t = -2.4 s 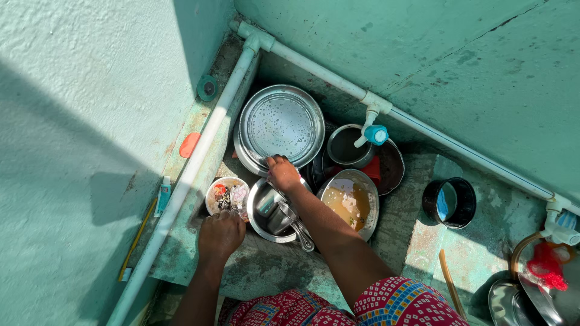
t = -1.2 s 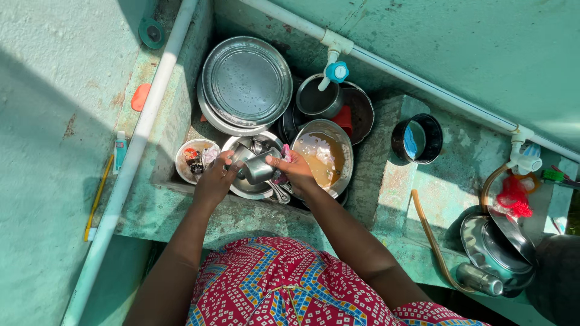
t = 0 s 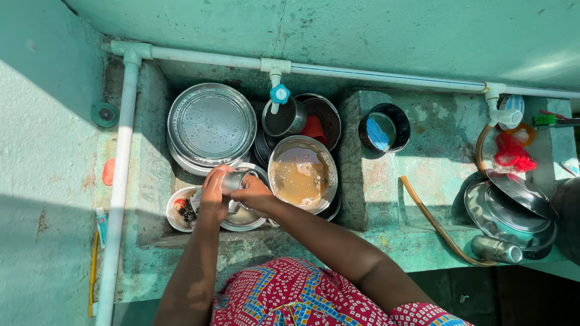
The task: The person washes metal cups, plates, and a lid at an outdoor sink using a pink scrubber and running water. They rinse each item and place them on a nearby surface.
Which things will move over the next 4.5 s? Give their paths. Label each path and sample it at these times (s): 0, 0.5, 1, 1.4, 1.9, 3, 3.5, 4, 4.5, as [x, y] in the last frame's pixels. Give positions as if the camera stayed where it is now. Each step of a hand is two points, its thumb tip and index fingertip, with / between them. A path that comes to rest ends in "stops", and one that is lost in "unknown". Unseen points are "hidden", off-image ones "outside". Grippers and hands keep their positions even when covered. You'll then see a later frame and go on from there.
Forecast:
medium steel tumbler: [233, 182] [241, 189] [258, 199] [247, 171] [254, 179] [228, 181] [225, 143] [204, 132] [204, 132]
large steel tumbler: [221, 194] [221, 194] [221, 194] [221, 194] [221, 194] [221, 194] [221, 194] [221, 194] [233, 201]
pink scrubber: hidden hidden [251, 154] [252, 157] [272, 193] hidden hidden [216, 171] [245, 181]
left hand: [220, 167]/[227, 165] [240, 171]/[245, 175] [245, 179]/[252, 184] [234, 170]/[242, 175] [259, 196]/[259, 196] [216, 161]/[221, 170] [195, 219]/[193, 214] stops
right hand: [230, 196]/[229, 194] [237, 212]/[229, 200] [242, 162]/[251, 155] [233, 197]/[248, 167] [258, 160]/[254, 177] [232, 202]/[217, 190] [216, 159]/[219, 147] [219, 175]/[223, 166] [239, 183]/[244, 183]

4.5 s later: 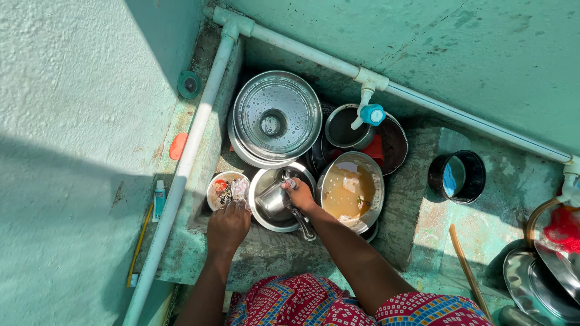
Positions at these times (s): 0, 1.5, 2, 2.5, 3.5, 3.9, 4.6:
large steel tumbler: [273, 198] [282, 198] [287, 201] [290, 194] [301, 181] [294, 192] [304, 183]
left hand: [243, 208]/[240, 202] [278, 173]/[287, 180] [276, 167]/[289, 173] [297, 175]/[302, 169] [291, 160]/[302, 158] [302, 172]/[303, 173] [294, 160]/[302, 160]
right hand: [282, 182]/[286, 182] [285, 226]/[278, 223] [286, 225]/[278, 207] [277, 217]/[272, 211] [286, 202]/[289, 195] [283, 213]/[280, 206] [291, 210]/[285, 198]

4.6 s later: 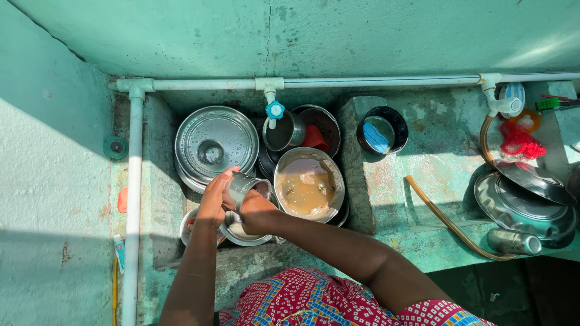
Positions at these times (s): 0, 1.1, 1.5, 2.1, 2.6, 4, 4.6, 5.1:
large steel tumbler: [246, 189] [241, 204] [237, 199] [242, 200] [246, 181] [236, 203] [241, 138] [239, 133]
pink scrubber: hidden [236, 182] [239, 173] [244, 172] [270, 197] hidden hidden hidden
left hand: [227, 174]/[237, 171] [219, 184]/[234, 198] [216, 170]/[240, 174] [231, 173]/[242, 183] [271, 197]/[261, 197] [221, 185]/[233, 185] [221, 212]/[224, 202] [222, 224]/[215, 216]
right hand: [246, 217]/[236, 209] [248, 209]/[237, 173] [244, 202]/[240, 166] [246, 214]/[246, 175] [267, 164]/[257, 178] [244, 225]/[231, 214] [238, 155]/[230, 140] [244, 231]/[240, 217]

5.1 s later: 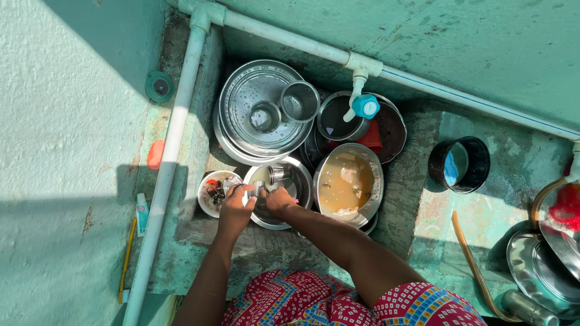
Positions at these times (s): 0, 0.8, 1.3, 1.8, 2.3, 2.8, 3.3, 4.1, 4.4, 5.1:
small steel cup: [256, 190] [267, 204] [274, 201] [287, 199] [287, 197] [286, 199] [285, 201] [305, 196] [294, 163] [282, 143]
pink scrubber: hidden hidden hidden hidden hidden [295, 192] [292, 208] [323, 215] [316, 204] hidden
left hand: [254, 198]/[249, 186] [268, 222]/[264, 187] [274, 220]/[281, 193] [286, 217]/[287, 195] [285, 205]/[303, 187] [297, 190]/[305, 181] [289, 214]/[294, 190] [305, 215]/[309, 204] [300, 178]/[297, 172] [264, 214]/[263, 204]
right hand: [264, 204]/[264, 188] [270, 213]/[268, 207] [290, 207]/[274, 204] [288, 197]/[286, 199] [284, 204]/[283, 197] [283, 200]/[287, 185] [284, 212]/[284, 196] [317, 183]/[308, 185] [319, 180]/[311, 188] [279, 192]/[278, 189]

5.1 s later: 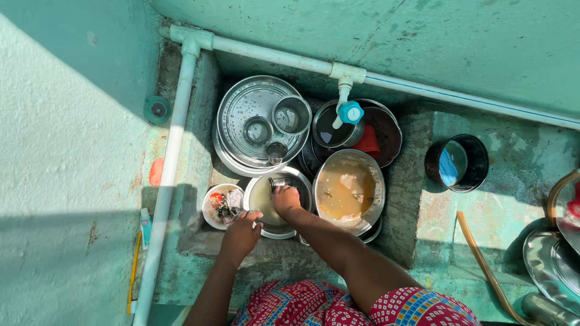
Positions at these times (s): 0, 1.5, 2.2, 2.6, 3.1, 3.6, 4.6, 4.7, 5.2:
bunch of steel spoons: hidden [281, 228] [276, 226] [274, 222] [284, 219] [293, 218] [282, 218] stops
left hand: [261, 223]/[259, 213] [277, 243]/[265, 213] [272, 239]/[253, 222] [273, 239]/[259, 222] [279, 237]/[264, 203] [250, 214]/[252, 201] [215, 226]/[211, 218] stops
right hand: [278, 201]/[277, 198] [280, 232]/[278, 228] [270, 229]/[268, 225] [273, 234]/[274, 226] [279, 215]/[286, 205] [295, 207]/[296, 200] [221, 209]/[222, 203] [221, 211]/[221, 204] [269, 208]/[265, 202]

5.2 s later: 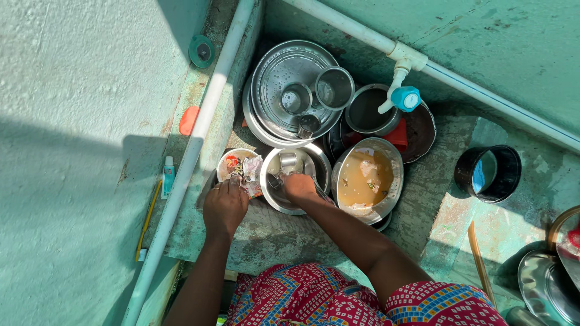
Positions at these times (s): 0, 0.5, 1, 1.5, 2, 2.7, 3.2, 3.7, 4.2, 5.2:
small steel cup: [289, 160] [282, 170] [295, 211] [299, 201] [305, 221] [310, 204] [314, 213] [314, 190] [314, 168] [282, 118]
pink scrubber: hidden hidden [310, 225] [332, 203] hidden hidden hidden hidden [327, 186] hidden
left hand: [239, 187]/[236, 177] [239, 189]/[236, 180] [253, 185]/[250, 178] [301, 216]/[296, 186] [297, 217]/[311, 205] [309, 202]/[325, 189] [309, 229]/[320, 189] [305, 167]/[311, 170] [290, 171]/[294, 158] [261, 194]/[257, 185]
right hand: [285, 183]/[282, 177] [295, 183]/[292, 177] [302, 204]/[305, 207] [342, 185]/[335, 185] [305, 220]/[302, 214] [306, 203]/[303, 193] [306, 223]/[307, 212] [317, 192]/[325, 177] [331, 159]/[323, 165] [292, 198]/[290, 193]

